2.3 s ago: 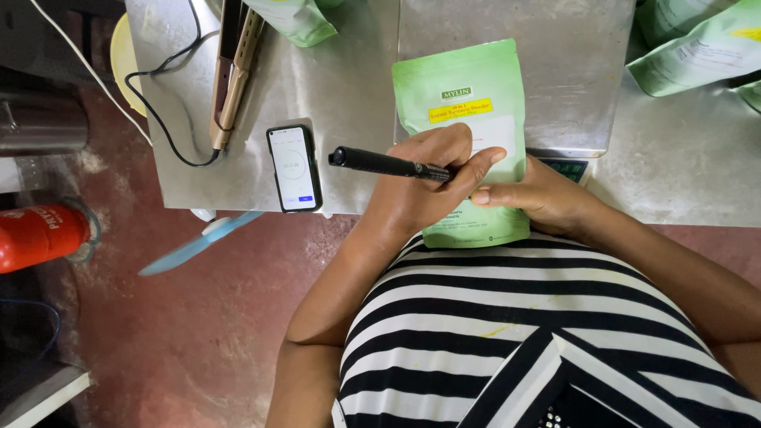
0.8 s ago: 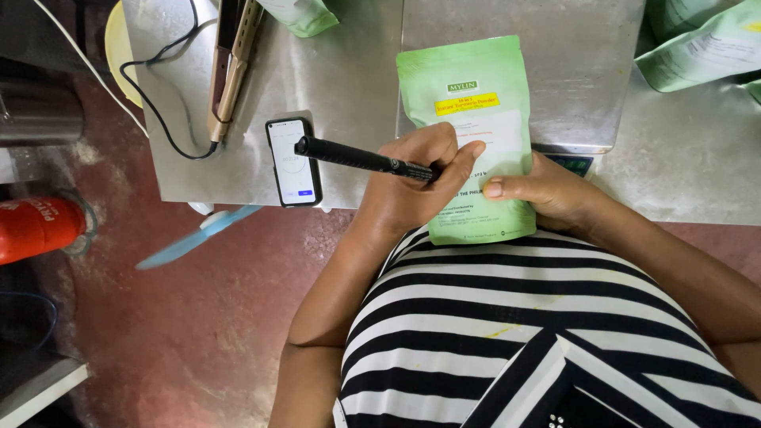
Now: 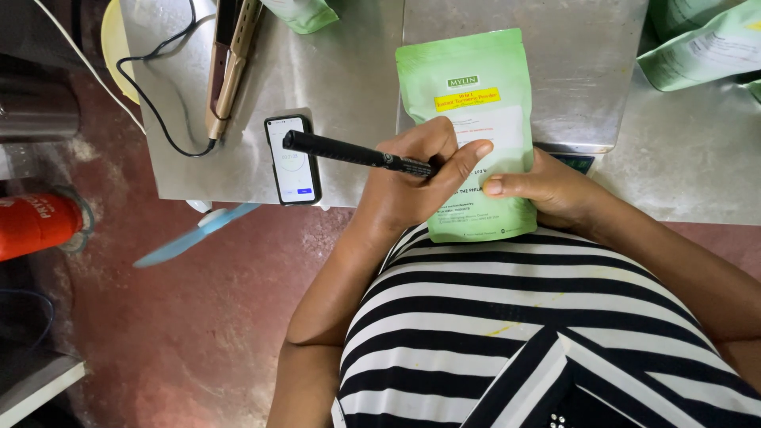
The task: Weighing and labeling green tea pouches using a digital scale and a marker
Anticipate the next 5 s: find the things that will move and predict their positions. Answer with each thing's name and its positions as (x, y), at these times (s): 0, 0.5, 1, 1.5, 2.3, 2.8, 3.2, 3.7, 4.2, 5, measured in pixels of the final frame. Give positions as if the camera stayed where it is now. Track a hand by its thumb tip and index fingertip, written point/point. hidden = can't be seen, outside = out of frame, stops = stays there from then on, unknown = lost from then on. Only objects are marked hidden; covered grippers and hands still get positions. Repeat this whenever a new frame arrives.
black marker: (359, 155) (363, 158) (369, 164) (371, 162) (383, 159) (383, 160) (375, 153) (391, 164) stops
left hand: (484, 143)/(436, 172) (488, 147)/(441, 172) (492, 153)/(442, 174) (495, 143)/(449, 170) (491, 141)/(449, 169) (499, 141)/(452, 166) (492, 141)/(448, 168) (506, 144)/(455, 168) stops

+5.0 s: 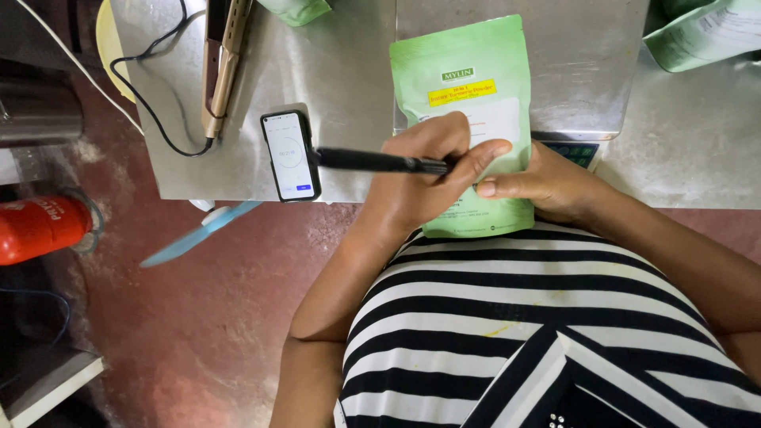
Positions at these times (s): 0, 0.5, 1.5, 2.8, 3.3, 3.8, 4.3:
black marker: (382, 162) (271, 169) (246, 201) (398, 165) (377, 194) (346, 187) (294, 161)
green pouch with yellow label: (466, 125) (493, 72) outside outside stops
green pouch with yellow label: (712, 33) (712, 33) (712, 33) (712, 33) (712, 33) (713, 23) (748, 108)
left hand: (502, 143)/(453, 169) (354, 140)/(349, 167) (297, 165)/(295, 196) (497, 163)/(457, 178) (461, 168)/(432, 196) (428, 167)/(398, 192) (369, 152)/(333, 173)
right hand: (470, 188)/(451, 159) (474, 169)/(468, 112) outside (692, 78)/outside (662, 66)/outside (632, 61)/(688, 27) (678, 104)/(759, 88)

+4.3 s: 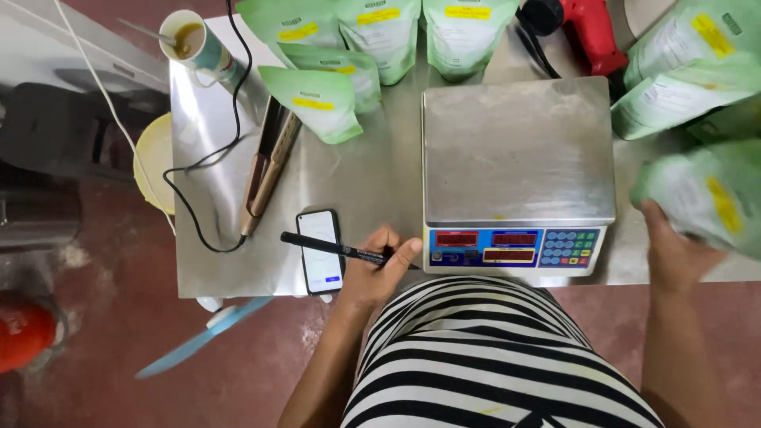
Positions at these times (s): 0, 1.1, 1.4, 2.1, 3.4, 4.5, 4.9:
black marker: (350, 252) (261, 282) (270, 273) (310, 263) (343, 260) (344, 264) (339, 265)
green pouch with yellow label: (708, 200) (426, 234) (435, 228) (413, 233) stops
left hand: (417, 242)/(384, 261) (336, 245)/(327, 274) (353, 246)/(338, 269) (417, 248)/(379, 270) (423, 238)/(397, 260) (422, 241)/(395, 266) (424, 242)/(392, 265)
right hand: (652, 199)/(708, 186) (438, 272)/(438, 255) (442, 274)/(438, 248) (415, 279)/(414, 249) (431, 280)/(425, 254) stops

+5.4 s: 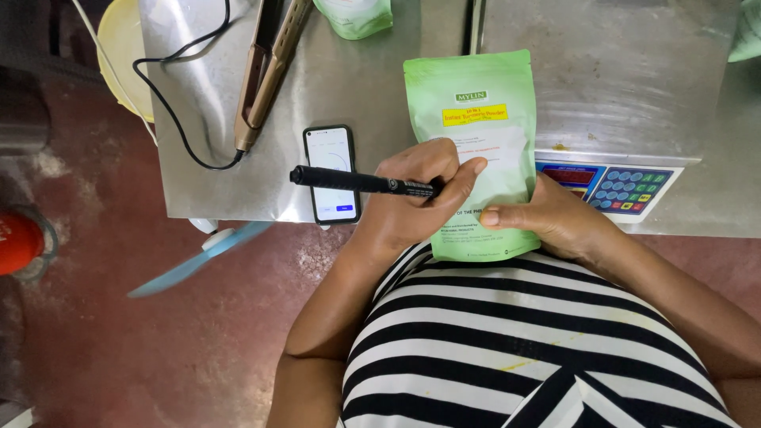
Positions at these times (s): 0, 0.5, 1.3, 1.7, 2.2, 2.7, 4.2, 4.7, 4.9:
black marker: (364, 182) (364, 180) (366, 182) (356, 194) (378, 194) (373, 193) (357, 169) (369, 169) (376, 173)
left hand: (479, 159)/(439, 188) (479, 161)/(437, 187) (486, 163)/(440, 192) (492, 173)/(437, 200) (483, 162)/(441, 194) stops

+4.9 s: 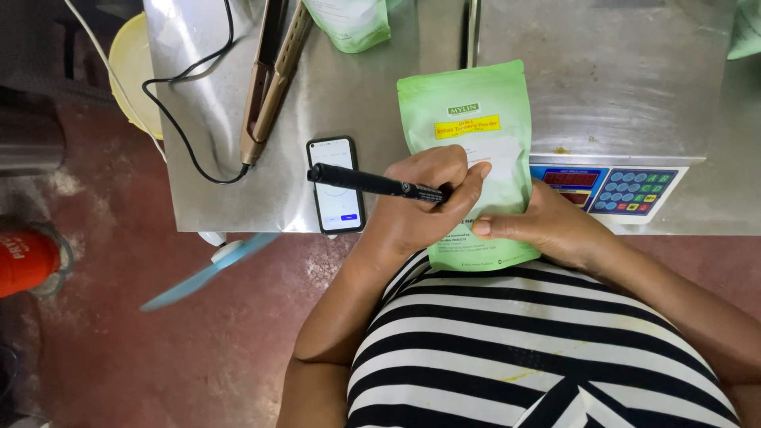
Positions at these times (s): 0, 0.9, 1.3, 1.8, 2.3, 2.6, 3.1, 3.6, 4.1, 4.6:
black marker: (378, 184) (376, 189) (374, 189) (379, 200) (376, 198) (373, 201) (376, 199) (352, 203) (369, 209) (362, 203)
left hand: (482, 167)/(443, 197) (493, 168)/(445, 195) (493, 171)/(445, 199) (501, 175)/(448, 201) (502, 182)/(448, 202) (496, 180)/(444, 200) (499, 182)/(445, 199) (470, 177)/(430, 209) (470, 177)/(430, 211) (479, 180)/(434, 211)
right hand: (472, 227)/(465, 192) (463, 226)/(457, 188) (462, 226)/(457, 192) (459, 227)/(454, 183) (459, 232)/(451, 187) (457, 231)/(449, 189) (456, 230)/(449, 187) (454, 230)/(448, 192) (458, 230)/(451, 199) (465, 231)/(455, 196)

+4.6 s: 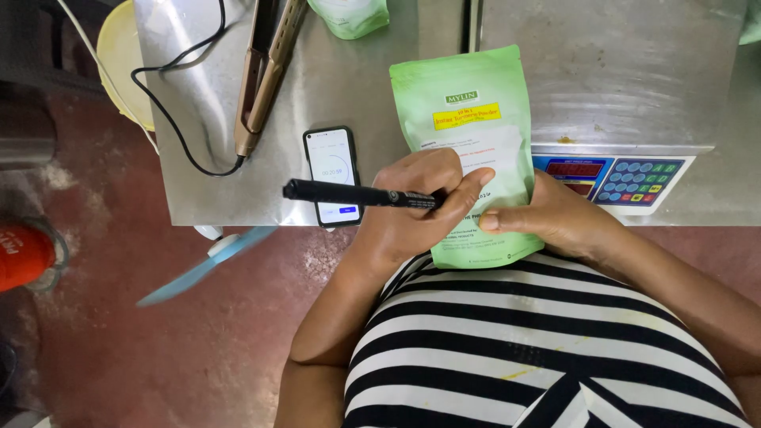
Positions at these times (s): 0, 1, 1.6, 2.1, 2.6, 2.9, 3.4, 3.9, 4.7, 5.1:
black marker: (361, 195) (367, 196) (385, 194) (388, 198) (387, 200) (376, 197) (380, 199) (382, 202) (346, 175) (246, 204)
green pouch with yellow label: (468, 157) (471, 156) (467, 156) (466, 156) (463, 155) (461, 153) (459, 150) (461, 149) (464, 149) (460, 99)
left hand: (483, 170)/(436, 203) (502, 179)/(445, 200) (489, 169)/(447, 202) (494, 169)/(447, 205) (493, 168)/(448, 203) (494, 169)/(445, 199) (498, 166)/(447, 197) (506, 171)/(451, 196) (467, 172)/(435, 185) (307, 168)/(313, 192)
right hand: (468, 224)/(456, 188) (478, 222)/(466, 186) (472, 219)/(462, 184) (465, 218)/(458, 186) (459, 221)/(453, 186) (458, 220)/(450, 185) (456, 217)/(447, 180) (456, 216)/(447, 185) (466, 226)/(464, 185) (441, 193)/(443, 126)

